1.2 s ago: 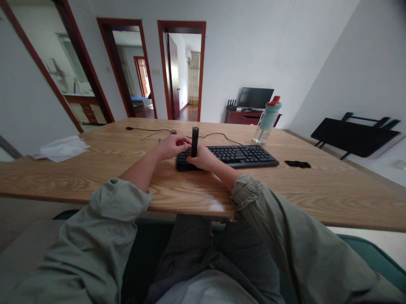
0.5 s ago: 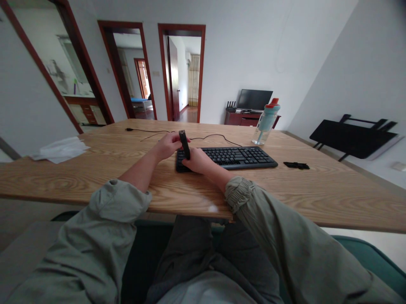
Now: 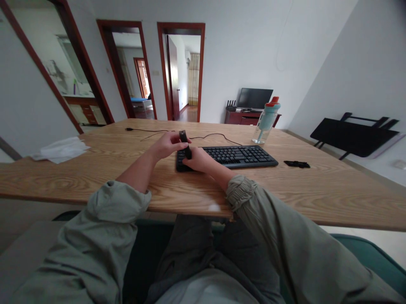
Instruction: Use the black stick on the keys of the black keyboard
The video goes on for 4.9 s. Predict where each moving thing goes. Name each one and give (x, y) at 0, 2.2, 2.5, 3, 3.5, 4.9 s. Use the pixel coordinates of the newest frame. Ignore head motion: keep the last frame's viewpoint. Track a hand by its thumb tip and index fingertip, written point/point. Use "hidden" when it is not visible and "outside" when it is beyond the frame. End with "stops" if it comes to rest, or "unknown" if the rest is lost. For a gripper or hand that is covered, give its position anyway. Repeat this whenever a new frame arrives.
black stick tool: (186, 145) (174, 136) (176, 135) (176, 135) (196, 126) (273, 141)
black keycap: hidden (319, 155) (315, 171) (312, 170) hidden hidden
left hand: (187, 146)/(189, 145) (178, 135)/(175, 138) (179, 135)/(175, 138) (179, 134)/(175, 138) (200, 130)/(196, 130) (188, 148)/(183, 154)
right hand: (183, 161)/(182, 158) (317, 157)/(321, 158) (316, 169)/(322, 171) (315, 172)/(315, 171) (260, 143)/(260, 142) (267, 137)/(267, 148)

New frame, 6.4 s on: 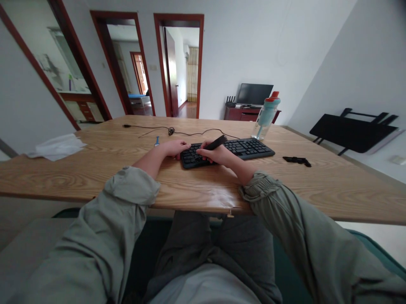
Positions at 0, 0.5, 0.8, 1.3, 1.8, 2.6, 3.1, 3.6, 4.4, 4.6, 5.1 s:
black stick tool: (214, 144) (205, 140) (207, 145) (209, 156) (210, 149) (207, 142) (201, 139) (200, 139) (195, 139) (194, 139) (189, 141)
left hand: (193, 148)/(189, 150) (192, 147)/(189, 149) (192, 148)/(189, 150) (191, 147)/(189, 150) (191, 150)/(190, 146) (191, 163)/(191, 160) (196, 160)/(197, 156) (190, 158)/(191, 156) (190, 147)/(191, 147) (189, 140)/(190, 140) (199, 127)/(194, 133)
right hand: (196, 152)/(203, 153) (191, 151)/(198, 150) (193, 154)/(198, 153) (194, 163)/(198, 160) (196, 160)/(198, 157) (195, 149)/(200, 150) (192, 150)/(194, 145) (191, 151)/(192, 148) (189, 156)/(189, 148) (189, 156)/(189, 152) (188, 157)/(184, 145)

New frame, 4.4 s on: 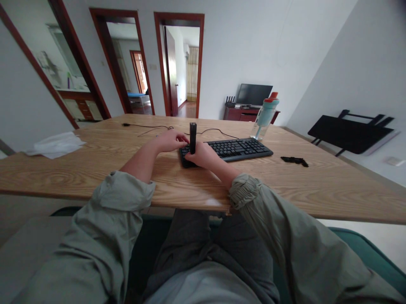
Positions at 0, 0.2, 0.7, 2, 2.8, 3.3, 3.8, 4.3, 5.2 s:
black stick tool: (193, 139) (192, 139) (187, 141) (180, 138) (161, 126) (166, 127) (171, 129) (174, 129) (202, 139)
black keycap: hidden hidden hidden hidden (172, 169) (230, 150) hidden hidden hidden
left hand: (187, 147)/(189, 147) (187, 140)/(188, 140) (197, 127)/(192, 133) (172, 107)/(175, 125) (149, 100)/(157, 118) (161, 104)/(163, 120) (170, 107)/(169, 122) (175, 107)/(175, 122) (192, 157)/(183, 150)
right hand: (187, 156)/(187, 148) (187, 156)/(187, 152) (185, 156)/(182, 145) (193, 156)/(194, 155) (176, 167)/(172, 161) (231, 155)/(230, 153) unknown

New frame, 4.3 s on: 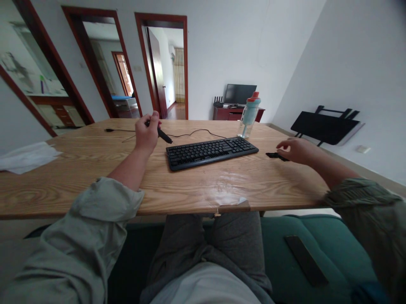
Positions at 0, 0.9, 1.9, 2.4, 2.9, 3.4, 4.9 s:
black stick tool: (160, 133) (189, 141) (191, 143) (188, 144) (187, 163) (196, 153) (180, 144)
left hand: (159, 110)/(160, 125) (181, 159)/(171, 153) (174, 164)/(173, 162) (171, 163)/(171, 162) (170, 166)/(169, 165) (170, 167)/(171, 163) (168, 168)/(169, 165)
right hand: (276, 150)/(274, 152) (177, 142)/(184, 146) (177, 145)/(188, 152) (175, 150)/(186, 156) (176, 168)/(181, 166) (187, 163)/(186, 157) (168, 159)/(169, 161)

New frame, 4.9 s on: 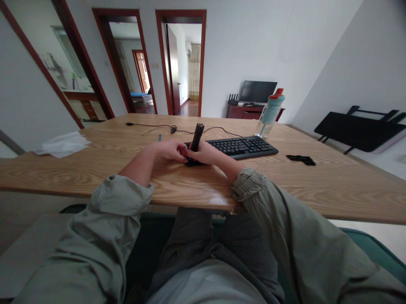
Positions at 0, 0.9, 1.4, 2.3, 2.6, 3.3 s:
black stick tool: (197, 139) (189, 139) (188, 140) (183, 140) (184, 139) (176, 136)
left hand: (184, 162)/(185, 160) (187, 124)/(186, 134) (197, 128)/(186, 136) (188, 125)/(181, 137) (191, 126)/(187, 126) (175, 116)/(174, 124)
right hand: (184, 154)/(185, 156) (183, 156)/(186, 156) (183, 157)/(186, 157) (179, 157)/(184, 157) (184, 155)/(186, 153) (201, 149)/(202, 151)

